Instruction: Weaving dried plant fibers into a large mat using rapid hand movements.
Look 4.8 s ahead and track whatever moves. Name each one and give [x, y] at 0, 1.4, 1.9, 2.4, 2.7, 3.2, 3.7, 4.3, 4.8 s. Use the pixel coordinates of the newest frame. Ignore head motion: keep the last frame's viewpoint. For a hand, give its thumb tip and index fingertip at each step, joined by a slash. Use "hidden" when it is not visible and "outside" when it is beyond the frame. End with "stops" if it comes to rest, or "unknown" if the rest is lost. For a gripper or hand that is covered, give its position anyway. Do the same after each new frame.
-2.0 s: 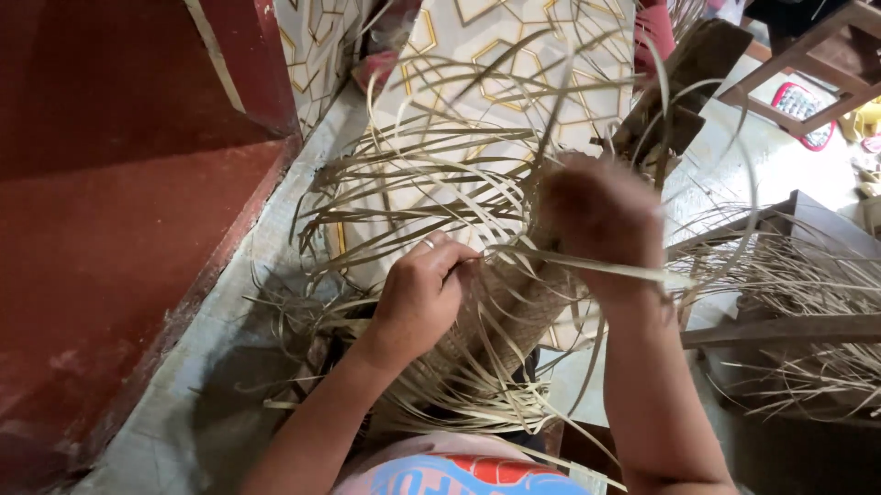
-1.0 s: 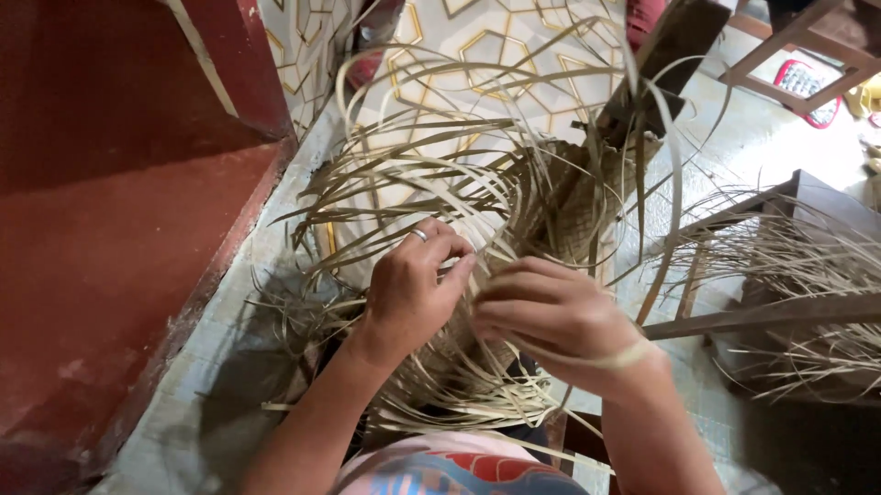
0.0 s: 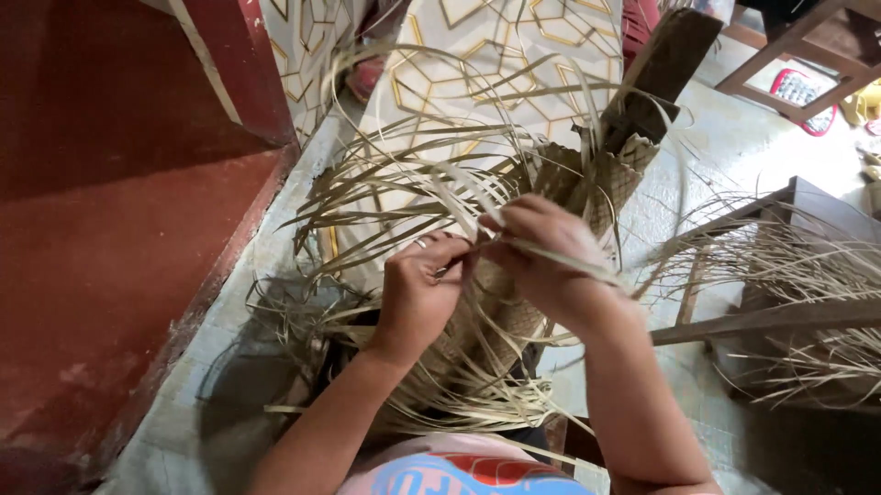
partly woven straw mat with loose fiber strips: [501, 278] [508, 279] [508, 272] [519, 268] stops
left hand: [475, 256]/[479, 259] [494, 246]/[484, 258] [497, 249]/[494, 249] [504, 241]/[500, 239] [505, 239]/[501, 249] [500, 248]/[499, 255] [523, 253]/[503, 248] [510, 238]/[512, 227] [507, 242]/[518, 236]
right hand: [485, 247]/[491, 240] [514, 231]/[516, 219] [514, 259]/[533, 253] [528, 215]/[541, 200] [516, 216]/[534, 179] [533, 252]/[539, 249] [534, 239]/[547, 229] [508, 229]/[509, 201] [551, 248]/[562, 225]

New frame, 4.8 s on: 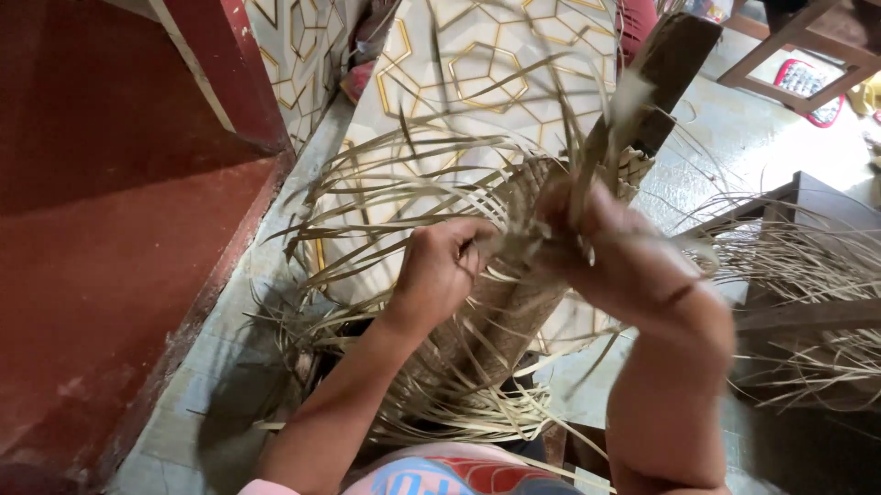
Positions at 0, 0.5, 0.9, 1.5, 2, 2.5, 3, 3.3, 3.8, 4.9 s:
partly woven straw mat with loose fiber strips: [509, 275] [527, 275] [533, 278] [532, 290] [507, 285] [500, 281] [493, 277] [495, 278] [491, 290] [489, 280]
left hand: [495, 247]/[506, 240] [506, 232]/[498, 235] [506, 250]/[509, 234] [562, 29]/[542, 50] outside [458, 215]/[441, 221] [457, 235]/[459, 230] [474, 251]/[471, 238] [453, 252]/[460, 245] [261, 331]/[265, 287]
right hand: [539, 252]/[549, 228] [613, 411]/[582, 354] [623, 209]/[616, 209] [714, 280]/[770, 213] [684, 301]/[695, 275] [516, 269]/[538, 226] [534, 277]/[541, 249] [522, 283]/[516, 275] [493, 218]/[478, 153] [513, 256]/[511, 226]

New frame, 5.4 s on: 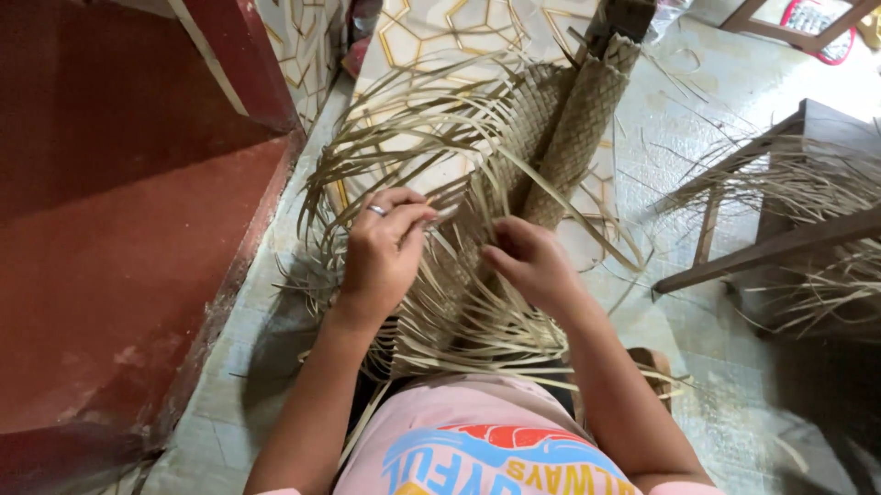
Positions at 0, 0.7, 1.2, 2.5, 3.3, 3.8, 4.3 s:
partly woven straw mat with loose fiber strips: [498, 209] [495, 226] [446, 243] [463, 246] [474, 231] [463, 220] [481, 217]
left hand: [424, 218]/[433, 214] [455, 254]/[451, 206] [401, 250]/[414, 213] [410, 267]/[401, 271] [387, 200]/[390, 191] outside [401, 169]/[356, 114]
right hand: [479, 257]/[486, 232] [669, 379]/[686, 353] [454, 253]/[437, 208] [485, 281]/[472, 290] [455, 296]/[451, 290] [390, 136]/[393, 138] [505, 174]/[496, 152]

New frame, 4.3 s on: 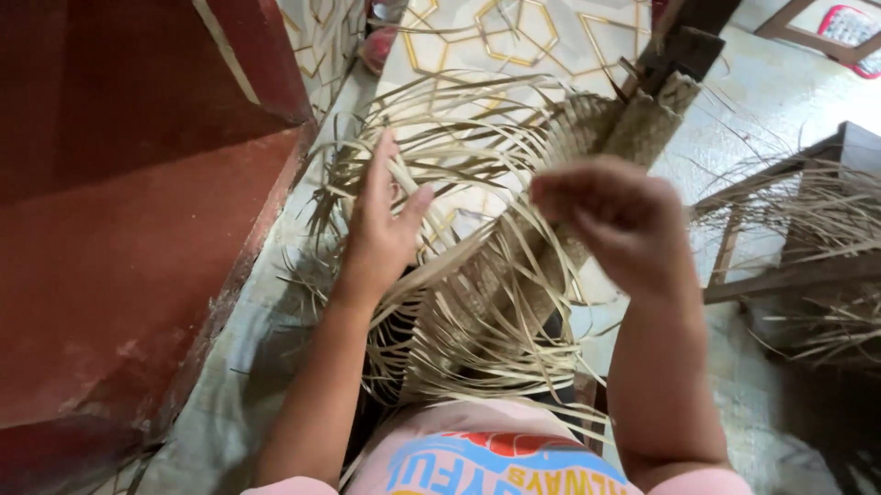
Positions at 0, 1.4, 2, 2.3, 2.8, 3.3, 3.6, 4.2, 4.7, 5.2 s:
partly woven straw mat with loose fiber strips: [516, 245] [526, 225] [533, 225] [533, 222] [540, 225] [545, 234] [520, 255] [496, 266] [496, 266] [509, 255]
left hand: [432, 185]/[388, 125] [478, 239]/[489, 234] [480, 246]/[493, 240] [484, 248]/[499, 242] [502, 264]/[529, 254] [521, 246]/[517, 263] [460, 128]/[453, 142] [419, 275]/[404, 245] [393, 264]/[398, 248] [428, 234]/[426, 226]
right hand: [547, 203]/[540, 179] [510, 272]/[523, 246] [509, 255]/[534, 218] [504, 271]/[537, 224] [503, 299]/[520, 287] [862, 345]/[844, 309] [723, 48]/[744, 16] [438, 243]/[422, 241] [421, 240]/[421, 237] [422, 191]/[401, 162]

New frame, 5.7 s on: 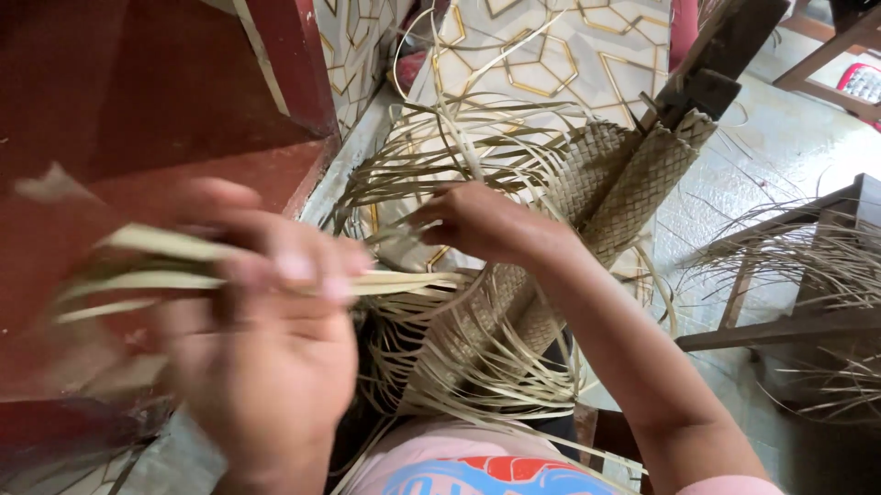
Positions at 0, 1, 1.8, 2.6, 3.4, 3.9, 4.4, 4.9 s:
partly woven straw mat with loose fiber strips: [526, 264] [533, 257] [519, 264] [535, 249] [541, 253] [550, 285] [538, 242] [536, 260]
left hand: [248, 267]/[236, 195] [469, 269]/[470, 260] [443, 276]/[445, 277] [472, 341]/[503, 336] [480, 392]/[490, 341] outside/[558, 461] [301, 341]/[287, 332] [426, 275]/[432, 268]
right hand: [425, 227]/[406, 217] [514, 196]/[508, 193] [484, 338]/[474, 314] [453, 410]/[480, 383] [714, 439]/[713, 428] outside/[631, 485] [732, 328]/[754, 303] [440, 335]/[428, 322]

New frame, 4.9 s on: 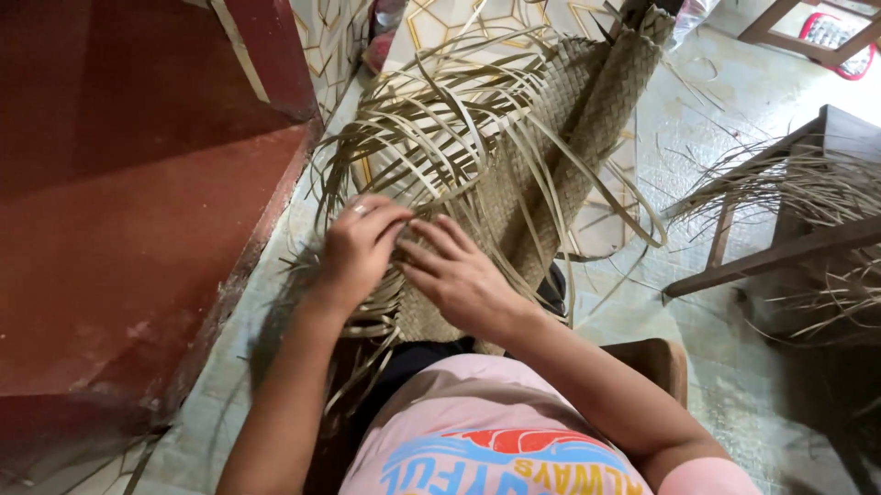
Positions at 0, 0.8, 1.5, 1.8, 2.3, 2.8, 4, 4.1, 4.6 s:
partly woven straw mat with loose fiber strips: [507, 193] [509, 200] [509, 199] [505, 202] [491, 206] [490, 210] [489, 204] stops
left hand: [401, 222]/[406, 213] [422, 210]/[427, 209] [434, 208]/[441, 211] [436, 212]/[442, 212] [430, 220]/[442, 220] [425, 221]/[438, 222] [438, 229]/[438, 228] [446, 234]/[440, 234] [438, 239]/[435, 236]
right hand: [416, 273]/[403, 261] [585, 255]/[570, 224] [620, 201]/[627, 207] [646, 165]/[661, 169] [427, 192]/[432, 188] [434, 209]/[447, 215] [445, 234]/[450, 238] [440, 211]/[445, 220] [426, 222]/[431, 218]

